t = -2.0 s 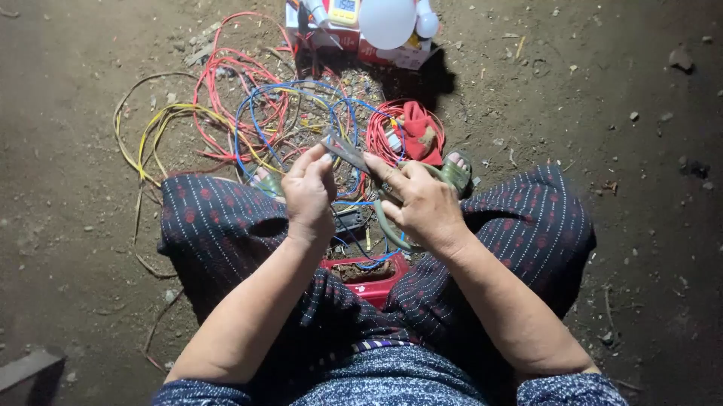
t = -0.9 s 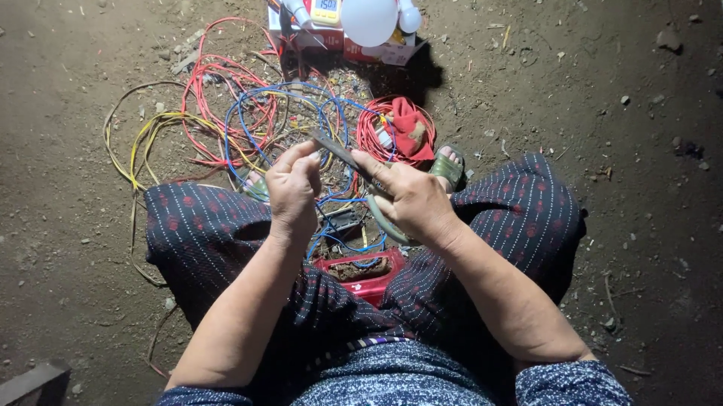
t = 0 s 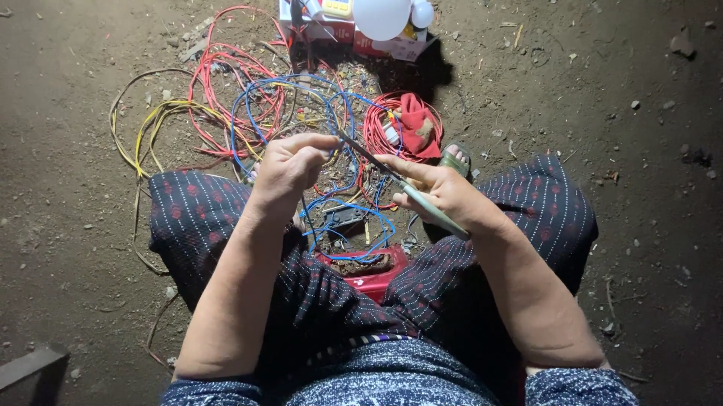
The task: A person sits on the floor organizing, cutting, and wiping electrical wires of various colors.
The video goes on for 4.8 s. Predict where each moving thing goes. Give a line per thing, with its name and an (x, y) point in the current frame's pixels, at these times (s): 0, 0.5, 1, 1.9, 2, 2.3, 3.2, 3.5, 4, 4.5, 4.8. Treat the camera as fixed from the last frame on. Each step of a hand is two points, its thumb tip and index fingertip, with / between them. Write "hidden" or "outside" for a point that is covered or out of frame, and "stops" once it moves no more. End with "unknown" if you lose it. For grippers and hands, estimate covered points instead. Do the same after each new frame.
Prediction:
large scissors with green handles: (398, 179) (389, 170) (377, 172) (368, 171) (368, 172) (369, 173) (372, 169) (388, 162) (370, 162) (365, 165) (364, 168)
short blue wire: (342, 205) (339, 210) (337, 206) (341, 190) (342, 190) (343, 190) (318, 202) (318, 202) (322, 199) (336, 190) (339, 192)
left hand: (322, 157)/(336, 136) (312, 146)/(326, 125) (311, 146)/(323, 128) (317, 156)/(322, 137) (318, 157)/(324, 139) (320, 158)/(329, 141) (313, 159)/(329, 139) (304, 160)/(320, 135) (305, 142)/(312, 123) (310, 148)/(314, 128) (313, 152)/(317, 135)
right hand: (396, 197)/(380, 157) (387, 207)/(379, 142) (387, 195)/(367, 145) (374, 190)/(356, 144) (373, 190)/(356, 145) (372, 193)/(355, 147) (387, 197)/(366, 150) (388, 189)/(377, 141) (380, 193)/(360, 140) (376, 185)/(354, 138) (374, 190)/(354, 139)

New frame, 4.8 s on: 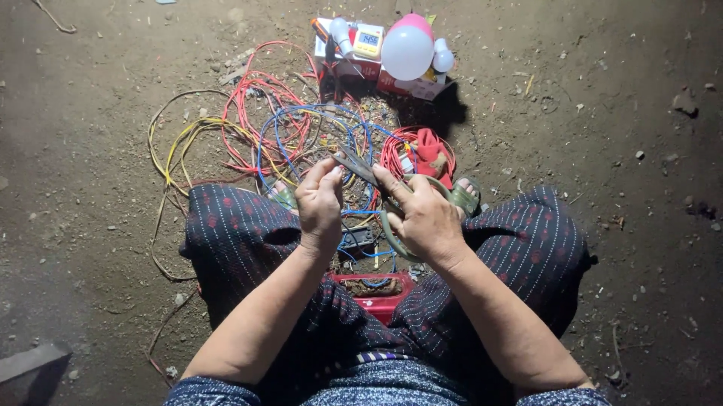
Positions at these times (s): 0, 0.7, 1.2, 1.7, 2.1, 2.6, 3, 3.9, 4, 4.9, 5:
large scissors with green handles: (383, 193) (411, 166) (418, 168) (418, 179) (507, 132) (438, 161) (433, 176) (450, 178) (447, 175) (434, 200) (431, 199)
short blue wire: (357, 213) (388, 216) (395, 228) (406, 220) (408, 227) (411, 224) (406, 220) (409, 222) (411, 221) (384, 213) (381, 216)
left hand: (336, 174)/(342, 158) (377, 199)/(389, 183) (391, 199)/(401, 190) (398, 208)/(412, 199) (400, 209)/(417, 196) (400, 207)/(413, 197) (406, 197)/(407, 199) (403, 202)/(407, 193) (400, 200)/(405, 192) (372, 172)/(376, 168) (368, 171)/(374, 168)
right hand: (390, 214)/(377, 165) (410, 183)/(409, 136) (410, 193)/(416, 144) (417, 196)/(406, 152) (470, 157)/(486, 122) (420, 194)/(427, 149) (414, 197)/(424, 149) (429, 187)/(446, 151) (432, 186)/(446, 153) (426, 221)/(419, 188) (426, 224)/(418, 189)

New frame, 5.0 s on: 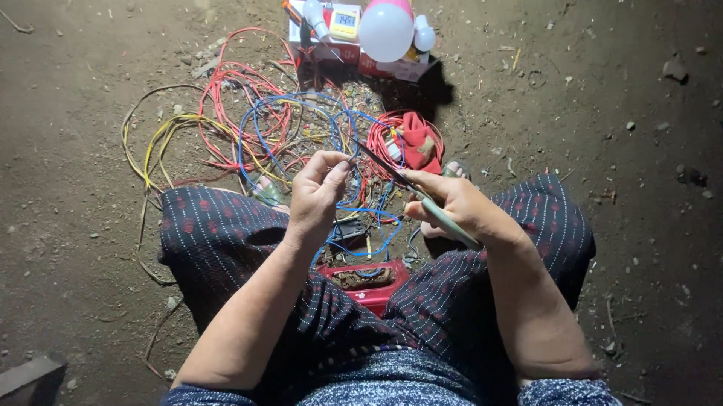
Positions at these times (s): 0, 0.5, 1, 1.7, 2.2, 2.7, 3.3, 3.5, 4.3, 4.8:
large scissors with green handles: (412, 189) (405, 196) (400, 197) (418, 162) (427, 152) (437, 151) (437, 152) (421, 164) (387, 197) (400, 196)
short blue wire: (361, 210) (354, 214) (351, 216) (354, 216) (384, 219) (398, 220) (383, 213) (381, 214) (366, 225) (374, 226)
left hand: (345, 164)/(352, 161) (346, 170)/(349, 167) (343, 171)/(345, 169) (336, 169)/(337, 166) (377, 181)/(379, 182) (394, 200)/(391, 196) (375, 178)/(373, 181) (375, 178)/(374, 184) (378, 199)/(373, 200) (383, 192)/(381, 203)
right hand: (408, 216)/(399, 179) (399, 214)/(388, 186) (395, 211)/(382, 188) (421, 191)/(413, 137) (391, 180)/(409, 143) (410, 174)/(419, 145) (400, 179)/(427, 127) (393, 183)/(413, 138) (395, 194)/(381, 168) (396, 203)/(397, 165)

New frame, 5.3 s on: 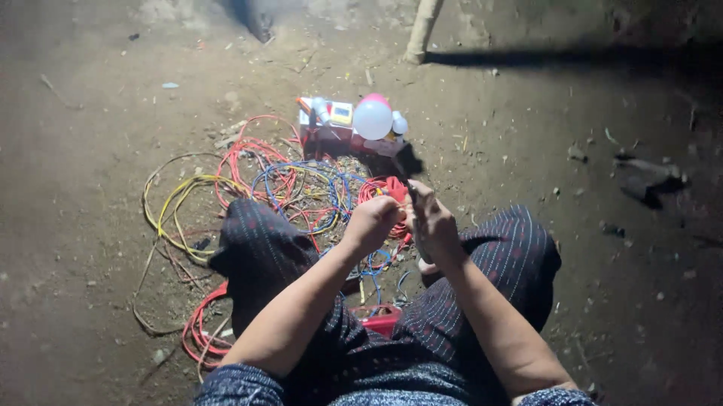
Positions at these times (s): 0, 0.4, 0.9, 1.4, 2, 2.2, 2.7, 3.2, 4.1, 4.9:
large scissors with green handles: (413, 208) (434, 188) (446, 167) (429, 171) (422, 168) (434, 162) (440, 159) (445, 165) (437, 179) (442, 171)
short blue wire: (376, 255) (376, 258) (400, 213) (412, 201) (410, 202) (407, 192) (412, 196) stops
left hand: (401, 213)/(400, 212) (407, 209)/(402, 211) (406, 190)/(406, 199) (411, 194)/(409, 192) (409, 194)/(409, 190) (400, 180)/(402, 178) (410, 180)/(414, 179) (406, 180)/(408, 182) (410, 189)/(411, 189) (415, 187)/(416, 187)
right hand: (407, 219)/(412, 183) (422, 207)/(424, 179) (420, 182)/(433, 151) (414, 180)/(420, 150) (410, 173)/(418, 142) (419, 172)/(435, 139) (417, 171)/(431, 148) (420, 172)/(437, 146) (419, 188)/(432, 152) (431, 183)/(436, 148)

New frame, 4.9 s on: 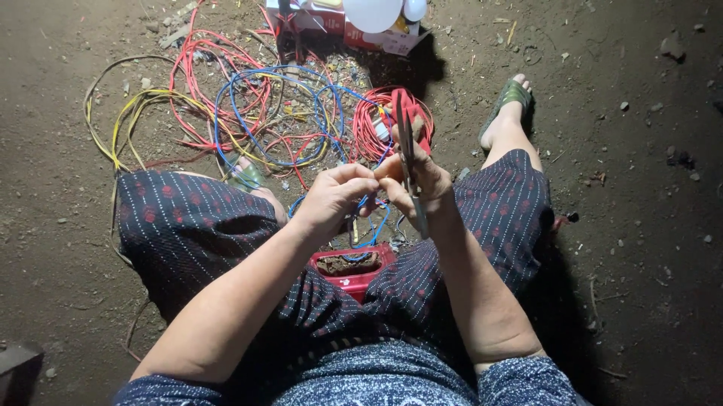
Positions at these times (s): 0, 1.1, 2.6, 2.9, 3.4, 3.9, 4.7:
large scissors with green handles: (410, 169) (408, 164) (414, 160) (419, 155) (416, 153) (406, 164) (402, 198)
short blue wire: (371, 206) (378, 204) (376, 203) (380, 200) (379, 201) (377, 201) (359, 253)
left hand: (376, 184)/(379, 181) (374, 176)/(381, 176) (369, 169)/(370, 168) (375, 179)/(379, 176) (375, 183)/(375, 175) (377, 184)/(374, 177) (375, 195)/(373, 197)
right hand: (394, 187)/(401, 132) (383, 175)/(397, 131) (381, 180)/(402, 133) (385, 175)/(403, 135) (389, 177)/(409, 132) (394, 175)/(403, 134) (384, 201)/(387, 149)

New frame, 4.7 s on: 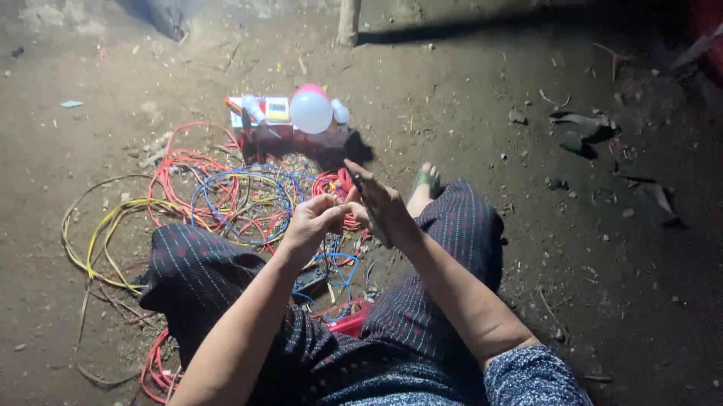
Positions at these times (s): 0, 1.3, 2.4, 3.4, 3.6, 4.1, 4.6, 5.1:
large scissors with green handles: (366, 201) (379, 174) (362, 203) (364, 200) (366, 202) (369, 197) (384, 181) (372, 193)
short blue wire: (339, 255) (338, 193) (321, 199) (325, 197) (327, 198) (326, 194) (324, 203) (326, 202)
left hand: (345, 207)/(344, 210) (331, 169)/(334, 163) (311, 168)/(309, 162) (313, 168)/(311, 166) (315, 170)/(312, 168) (316, 167)/(312, 163) (307, 165)/(309, 164) (318, 172)/(317, 172)
right hand: (353, 208)/(349, 164) (369, 194)/(371, 156) (364, 222)/(356, 191) (354, 230)/(353, 191) (357, 220)/(352, 197) (359, 212)/(358, 191) (366, 204)/(371, 169) (366, 213)/(360, 186)

